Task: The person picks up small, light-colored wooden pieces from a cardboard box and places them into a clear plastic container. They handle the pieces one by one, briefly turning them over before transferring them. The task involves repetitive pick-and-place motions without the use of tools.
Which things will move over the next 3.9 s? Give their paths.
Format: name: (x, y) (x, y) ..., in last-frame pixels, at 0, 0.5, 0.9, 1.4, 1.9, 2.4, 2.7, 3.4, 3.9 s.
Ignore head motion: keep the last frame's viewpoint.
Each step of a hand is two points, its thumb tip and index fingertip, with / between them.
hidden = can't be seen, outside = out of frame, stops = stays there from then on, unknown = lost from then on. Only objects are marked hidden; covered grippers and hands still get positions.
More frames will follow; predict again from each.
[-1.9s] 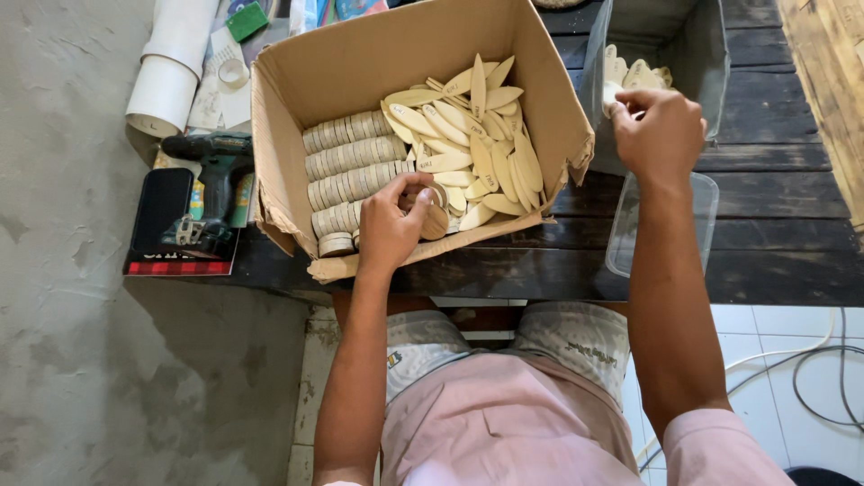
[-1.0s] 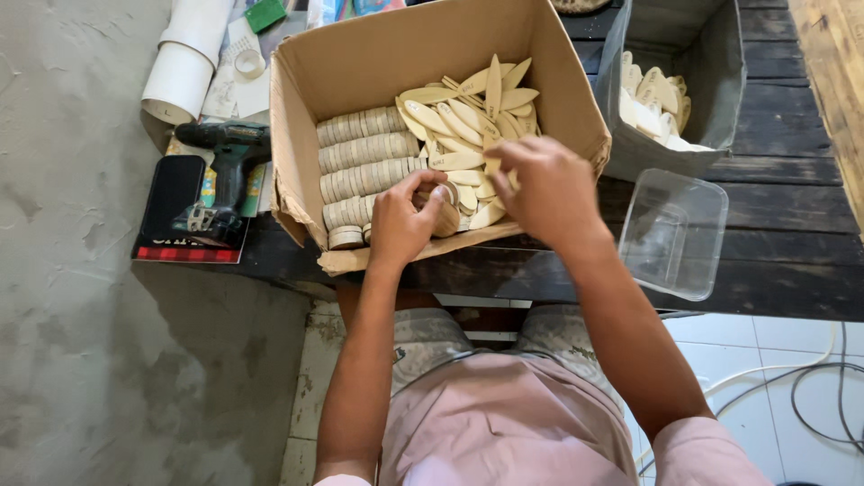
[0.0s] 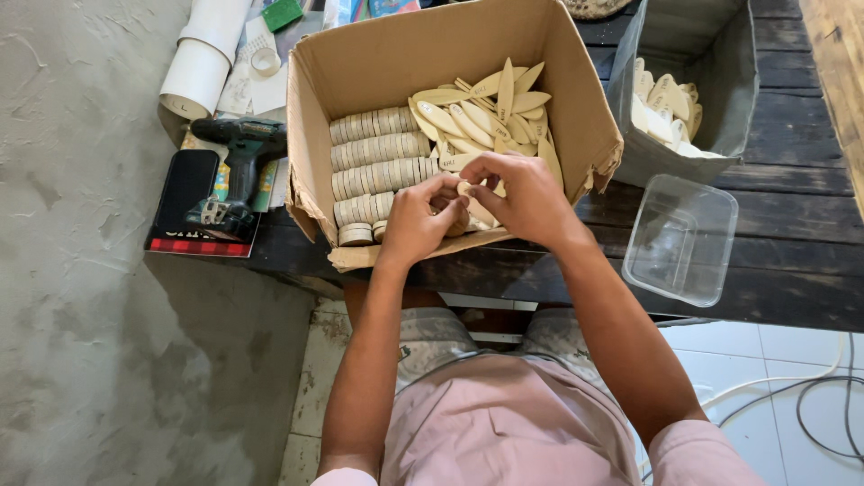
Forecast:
left hand: (465, 204)/(469, 183) (440, 190)/(435, 173) (449, 194)/(446, 168) (449, 196)/(447, 169) (447, 194)/(453, 164) (449, 198)/(450, 148) (453, 198)/(456, 155) (454, 197)/(462, 151) (448, 187)/(456, 159)
right hand: (473, 194)/(469, 180) (483, 184)/(476, 164) (489, 177)/(486, 160) (491, 178)/(487, 159) (479, 198)/(477, 185) (466, 221)/(472, 206) (460, 225)/(471, 210) (463, 221)/(480, 205) (465, 212)/(496, 212)

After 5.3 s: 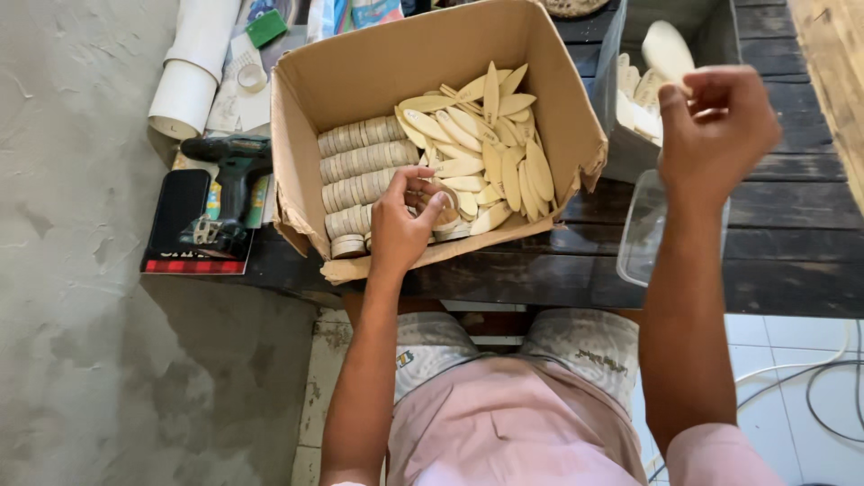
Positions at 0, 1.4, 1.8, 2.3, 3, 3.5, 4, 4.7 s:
pale surfboard-shaped wooden piece: hidden hidden hidden hidden (476, 194) (467, 185) (463, 187) (460, 181)
left hand: (440, 195)/(432, 177) (441, 199)/(439, 187) (443, 199)/(441, 188) (444, 198)/(442, 186) (453, 212)/(453, 180) (442, 203)/(444, 180) (447, 202)/(449, 165) (440, 203)/(438, 168)
right hand: (678, 81)/(685, 86) (486, 184)/(483, 169) (502, 195)/(495, 147) (504, 189)/(479, 149) (473, 205)/(477, 196) (488, 192)/(488, 158) (489, 186)/(490, 175) (492, 187)/(489, 170)

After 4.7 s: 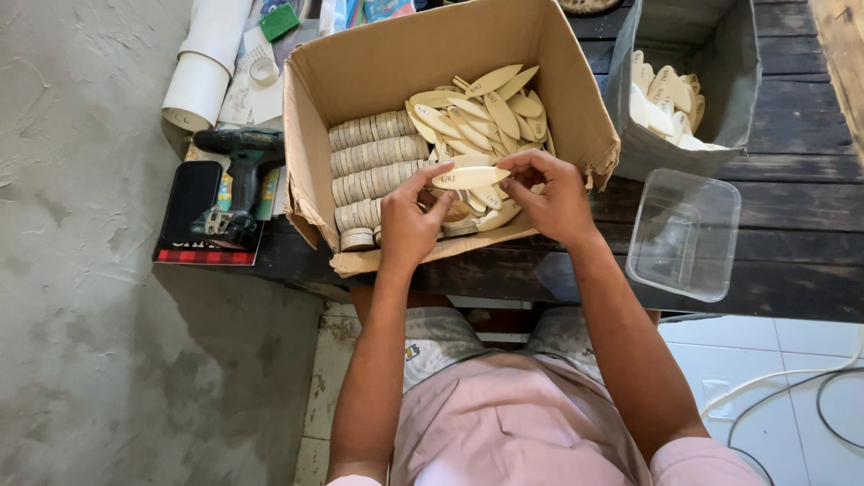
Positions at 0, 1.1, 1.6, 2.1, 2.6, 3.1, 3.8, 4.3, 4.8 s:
pale surfboard-shaped wooden piece: (471, 177) (460, 198) (462, 190) (465, 182) (458, 186) (465, 183) (667, 105) hidden hidden
left hand: (451, 199)/(450, 163) (436, 191)/(448, 157) (435, 191)/(446, 159) (433, 182)/(439, 168) (430, 183)/(436, 161) (429, 187)/(433, 160) (437, 184)/(439, 168) stops
right hand: (503, 184)/(500, 167) (464, 226)/(473, 209) (468, 211)/(478, 200) (482, 193)/(486, 179) (472, 204)/(474, 193) (476, 202)/(480, 191) (676, 102)/(690, 105) (598, 117)/(604, 117) (486, 197)/(479, 176)

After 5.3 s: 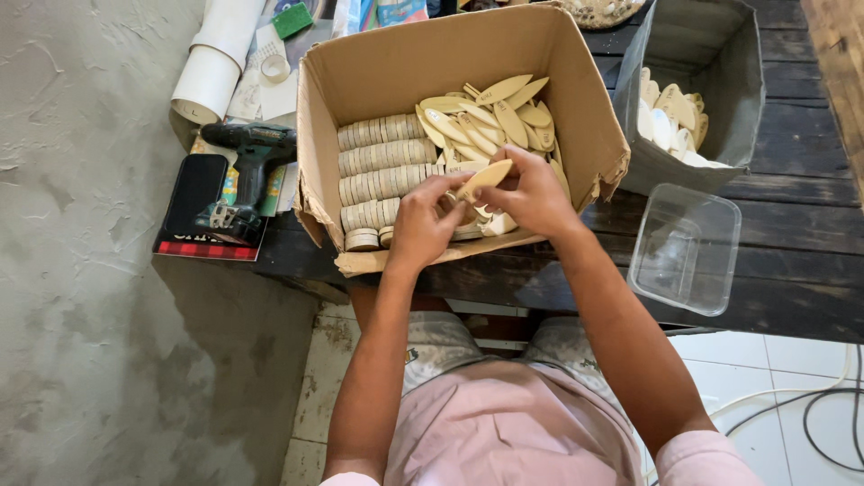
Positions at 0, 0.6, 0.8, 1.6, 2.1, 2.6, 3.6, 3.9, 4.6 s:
pale surfboard-shaped wooden piece: (485, 180) (466, 179) (462, 177) (456, 186) (458, 196) (465, 199) (476, 176) (468, 181) (476, 178)
left hand: (468, 207)/(470, 172) (445, 200)/(451, 158) (443, 195)/(438, 160) (440, 196)/(436, 158) (448, 201)/(452, 157) (445, 202)/(460, 158) (450, 187)/(454, 173) (437, 186)/(444, 165) (444, 188)/(447, 168)
right hand: (477, 193)/(488, 177) (490, 190)/(491, 170) (488, 193)/(491, 175) (484, 204)/(480, 190) (463, 230)/(463, 223) (468, 222)/(479, 216) (511, 174)/(505, 166) (496, 184)/(497, 176) (506, 180)/(503, 165)

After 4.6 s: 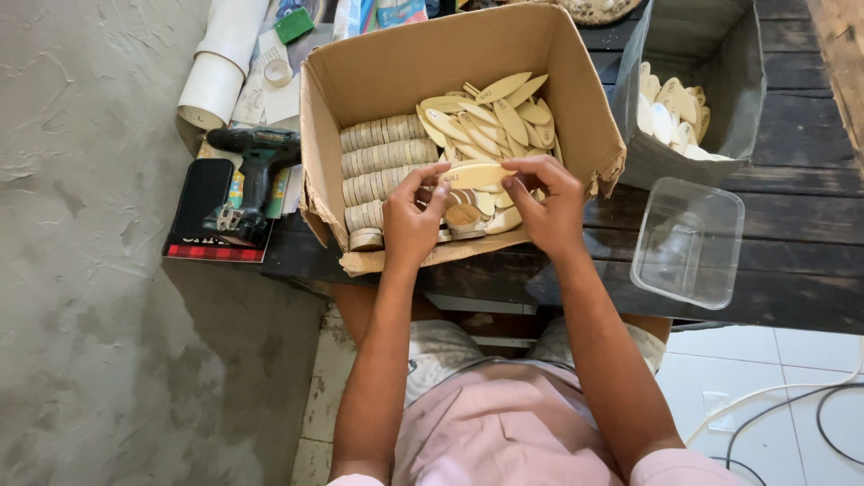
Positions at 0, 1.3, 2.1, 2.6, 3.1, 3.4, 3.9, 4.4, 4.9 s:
pale surfboard-shaped wooden piece: (477, 175) (671, 116) stops
left hand: (445, 186)/(448, 166) (457, 190)/(461, 181) (456, 196)/(459, 182) (455, 198)/(460, 183) (463, 197)/(461, 192) (434, 183)/(436, 180) (449, 192)/(440, 171) (449, 194)/(448, 172) (449, 196)/(446, 165)
right hand: (506, 177)/(503, 162) (645, 137)/(659, 131) (512, 199)/(496, 176) (509, 198)/(503, 193) (478, 198)/(473, 181) (493, 183)/(492, 167) (504, 182)/(500, 169) (500, 184)/(497, 173) (486, 196)/(489, 190)

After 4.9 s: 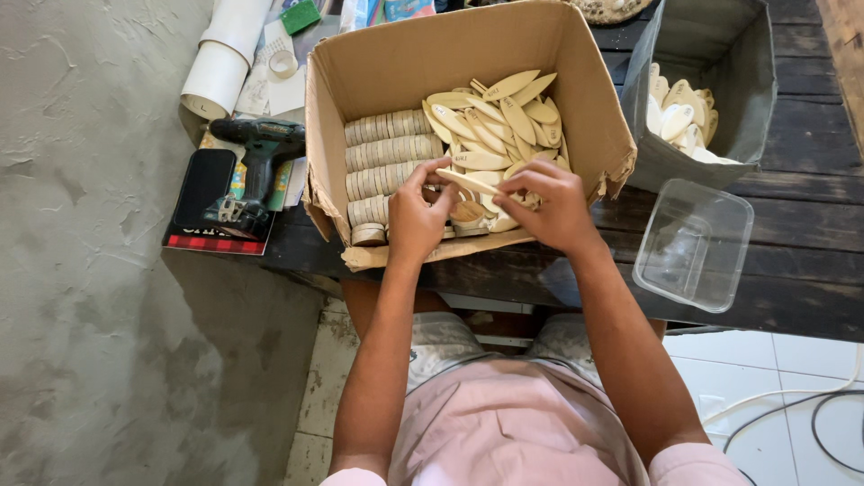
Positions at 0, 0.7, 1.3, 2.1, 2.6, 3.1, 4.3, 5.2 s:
pale surfboard-shaped wooden piece: (470, 182) (473, 201) (480, 194) (476, 170) (478, 173) (530, 133) (680, 115) (680, 115)
round brown wooden disc: (467, 212) (467, 212) (467, 212) (467, 212) (467, 212) (467, 212) (467, 212) (503, 205)
left hand: (455, 193)/(453, 161) (457, 196)/(467, 157) (456, 201)/(469, 171) (449, 183)/(450, 176) (449, 180)/(447, 171) (446, 173)/(444, 165) (459, 187)/(463, 184) (480, 208)/(484, 192)
right hand: (492, 194)/(496, 188) (472, 235)/(481, 204) (483, 214)/(497, 208) (506, 175)/(510, 164) (507, 178)/(510, 172) (568, 158)/(569, 163) (626, 141)/(624, 142) (508, 201)/(497, 196)

